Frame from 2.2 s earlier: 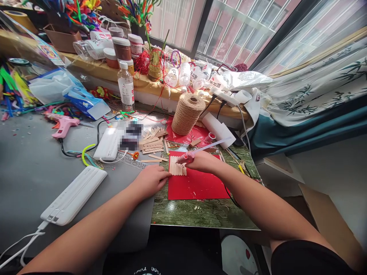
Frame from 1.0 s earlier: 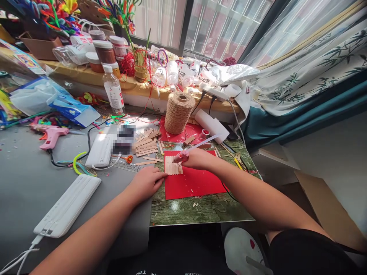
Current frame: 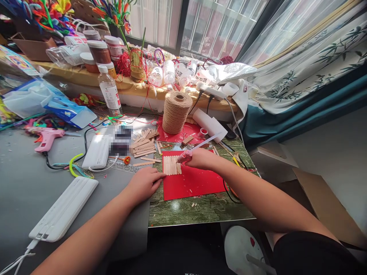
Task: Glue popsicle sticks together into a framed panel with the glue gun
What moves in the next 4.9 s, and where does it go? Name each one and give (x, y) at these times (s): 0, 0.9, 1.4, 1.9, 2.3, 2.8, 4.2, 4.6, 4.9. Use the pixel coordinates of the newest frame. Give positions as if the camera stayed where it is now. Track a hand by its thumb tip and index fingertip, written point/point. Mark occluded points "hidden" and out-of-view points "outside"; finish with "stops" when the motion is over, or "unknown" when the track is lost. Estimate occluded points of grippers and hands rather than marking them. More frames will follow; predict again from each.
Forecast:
pink glue gun with long glue stick: (186, 157) (191, 156) (195, 162) (195, 161) (195, 161) (199, 167) (179, 161) stops
left hand: (161, 179)/(167, 176) (161, 180)/(167, 176) (161, 179)/(166, 173) (163, 178)/(167, 173) (163, 178)/(167, 174) (162, 180)/(159, 181) (161, 186)/(161, 188) stops
right hand: (188, 163)/(180, 163) (191, 165)/(183, 161) (188, 167)/(188, 170) (188, 165)/(184, 164) (189, 165)/(184, 164) (193, 172)/(193, 174) (176, 167)/(171, 163) stops

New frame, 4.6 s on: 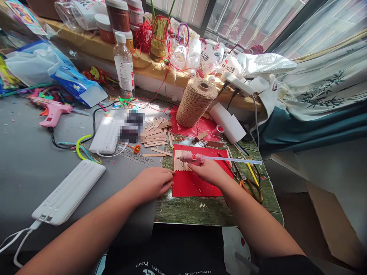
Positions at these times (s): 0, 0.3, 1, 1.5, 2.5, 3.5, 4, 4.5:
pink glue gun with long glue stick: (194, 159) (194, 160) (194, 162) (194, 164) (195, 167) (194, 162) (196, 163) (204, 165)
right hand: (190, 165)/(184, 160) (190, 166)/(184, 160) (190, 168)/(181, 162) (192, 171)/(182, 163) (193, 174)/(183, 166) (191, 169)/(182, 162) (193, 170)/(184, 163) (199, 169)/(197, 172)

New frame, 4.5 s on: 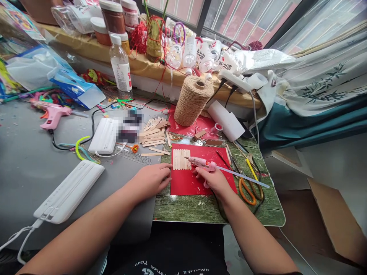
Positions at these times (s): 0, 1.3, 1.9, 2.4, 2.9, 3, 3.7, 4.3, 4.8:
pink glue gun with long glue stick: (202, 163) (196, 171) (197, 171) (200, 171) (201, 171) (201, 171) (202, 171) (207, 169) (208, 167)
right hand: (197, 167)/(195, 170) (190, 176)/(183, 172) (193, 177)/(187, 177) (195, 177)/(187, 168) (197, 177)/(190, 169) (196, 178)/(190, 170) (198, 178)/(190, 171) (200, 176)/(194, 168) (202, 174)/(196, 166)

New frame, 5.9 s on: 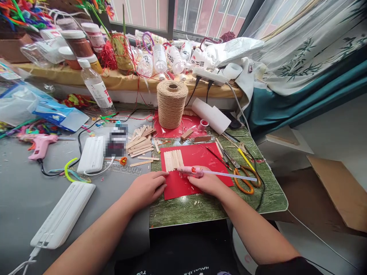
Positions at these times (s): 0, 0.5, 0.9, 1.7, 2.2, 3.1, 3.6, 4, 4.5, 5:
pink glue gun with long glue stick: (193, 170) (194, 171) (194, 171) (196, 170) (198, 169) (200, 169) (202, 170) (204, 169) stops
right hand: (189, 180)/(181, 170) (191, 178)/(182, 171) (192, 179)/(183, 170) (193, 179)/(184, 169) (195, 178)/(186, 168) (198, 178)/(188, 168) (199, 179)/(191, 169) unknown

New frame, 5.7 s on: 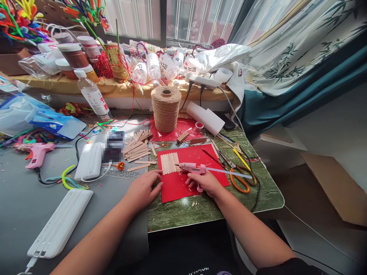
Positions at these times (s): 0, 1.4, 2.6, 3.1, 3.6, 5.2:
left hand: (161, 184)/(160, 185) (162, 171)/(166, 150) stops
right hand: (187, 174)/(183, 173) (192, 175)/(186, 168) (194, 177)/(188, 174) (197, 178)/(197, 178) (197, 178)/(191, 177) unknown

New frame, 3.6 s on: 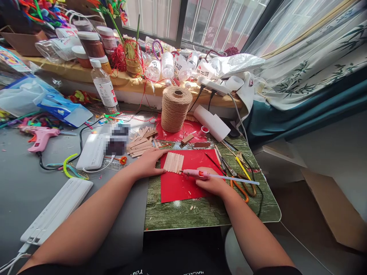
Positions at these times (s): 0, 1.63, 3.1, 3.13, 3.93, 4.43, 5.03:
pink glue gun with long glue stick: (200, 173) hidden (199, 166) (199, 166) (199, 163) (202, 160) (202, 159)

